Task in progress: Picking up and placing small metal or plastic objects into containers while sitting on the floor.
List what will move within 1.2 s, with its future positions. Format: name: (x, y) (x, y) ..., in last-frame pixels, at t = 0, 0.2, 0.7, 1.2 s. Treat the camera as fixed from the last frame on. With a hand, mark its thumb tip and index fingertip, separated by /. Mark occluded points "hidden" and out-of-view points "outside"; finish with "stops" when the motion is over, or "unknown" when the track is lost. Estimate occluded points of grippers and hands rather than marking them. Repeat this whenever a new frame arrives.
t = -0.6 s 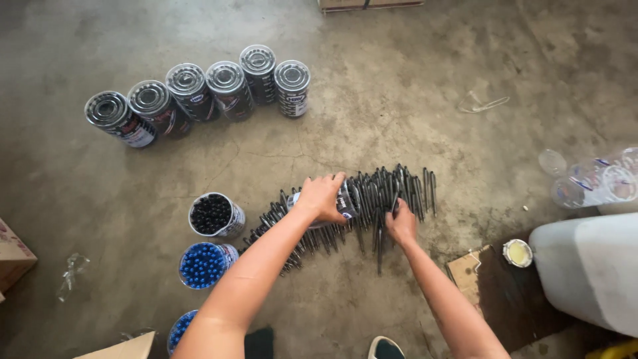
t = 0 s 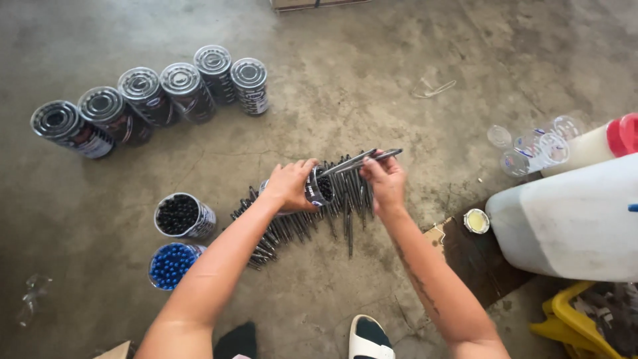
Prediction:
small bunch of black pens: (361, 162) (352, 164) (333, 179) hidden
left hand: (314, 211)/(317, 163) (320, 211)/(321, 162) (322, 211)/(322, 160) (320, 196)/(308, 162)
right hand: (369, 160)/(374, 154) (350, 166)/(356, 158) (351, 162)/(335, 163) (364, 174)/(362, 172)

